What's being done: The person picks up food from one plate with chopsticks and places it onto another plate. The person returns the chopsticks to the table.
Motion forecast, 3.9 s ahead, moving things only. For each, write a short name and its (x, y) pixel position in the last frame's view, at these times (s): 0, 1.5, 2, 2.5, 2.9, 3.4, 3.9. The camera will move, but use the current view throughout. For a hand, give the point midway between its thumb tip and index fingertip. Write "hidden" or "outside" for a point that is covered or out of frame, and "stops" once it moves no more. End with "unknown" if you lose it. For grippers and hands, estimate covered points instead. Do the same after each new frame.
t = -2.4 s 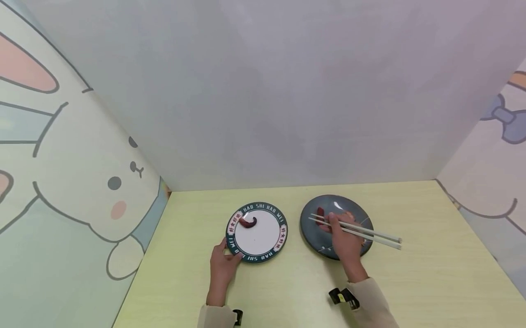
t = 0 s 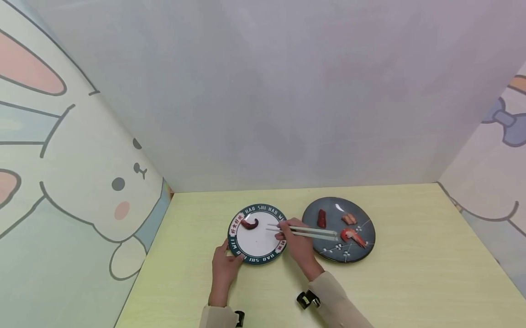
pair of pale chopsticks: (302, 231) (283, 226) (277, 225) (274, 225) (273, 225) (274, 225) (281, 224)
right hand: (279, 227) (261, 225) (258, 223) (258, 224) (257, 224) (258, 224) (263, 222)

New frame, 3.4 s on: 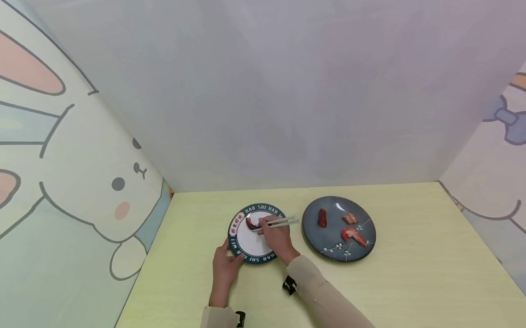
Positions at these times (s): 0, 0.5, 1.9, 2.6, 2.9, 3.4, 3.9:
pair of pale chopsticks: (275, 224) (281, 224) (304, 228) (316, 233) (320, 235) (325, 237) (331, 238)
dark red curled octopus tentacle: (251, 226) (253, 226) (264, 225) (274, 224) (277, 224) (279, 224) (285, 222)
right hand: (258, 223) (263, 222) (284, 224) (296, 225) (299, 226) (302, 227) (309, 227)

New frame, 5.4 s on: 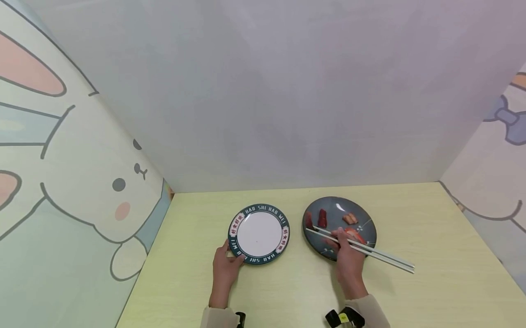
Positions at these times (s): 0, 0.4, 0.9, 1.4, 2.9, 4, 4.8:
pair of pale chopsticks: (359, 247) (366, 251) (376, 255) (384, 260) (381, 263) (392, 265) (368, 268)
dark red curled octopus tentacle: (310, 224) (315, 226) (323, 228) (330, 230) (330, 237) stops
right hand: (338, 231) (344, 234) (352, 238) (359, 241) (355, 248) (363, 246) (338, 252)

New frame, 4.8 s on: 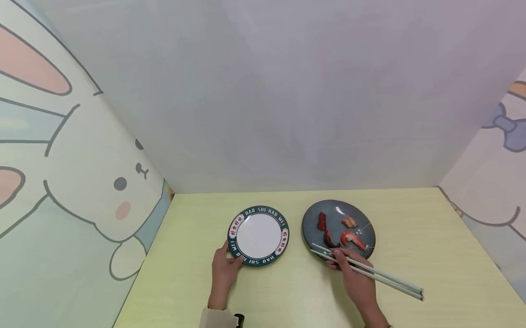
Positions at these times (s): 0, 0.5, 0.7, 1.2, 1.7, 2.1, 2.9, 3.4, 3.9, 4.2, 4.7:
pair of pale chopsticks: (367, 271) (345, 275) (337, 277) (322, 283) (318, 289) (319, 288) (315, 289) (307, 290) stops
right hand: (336, 254) (315, 263) (310, 265) (300, 269) (298, 273) (303, 273) (303, 278) (299, 283) (298, 288) (298, 288) (299, 283)

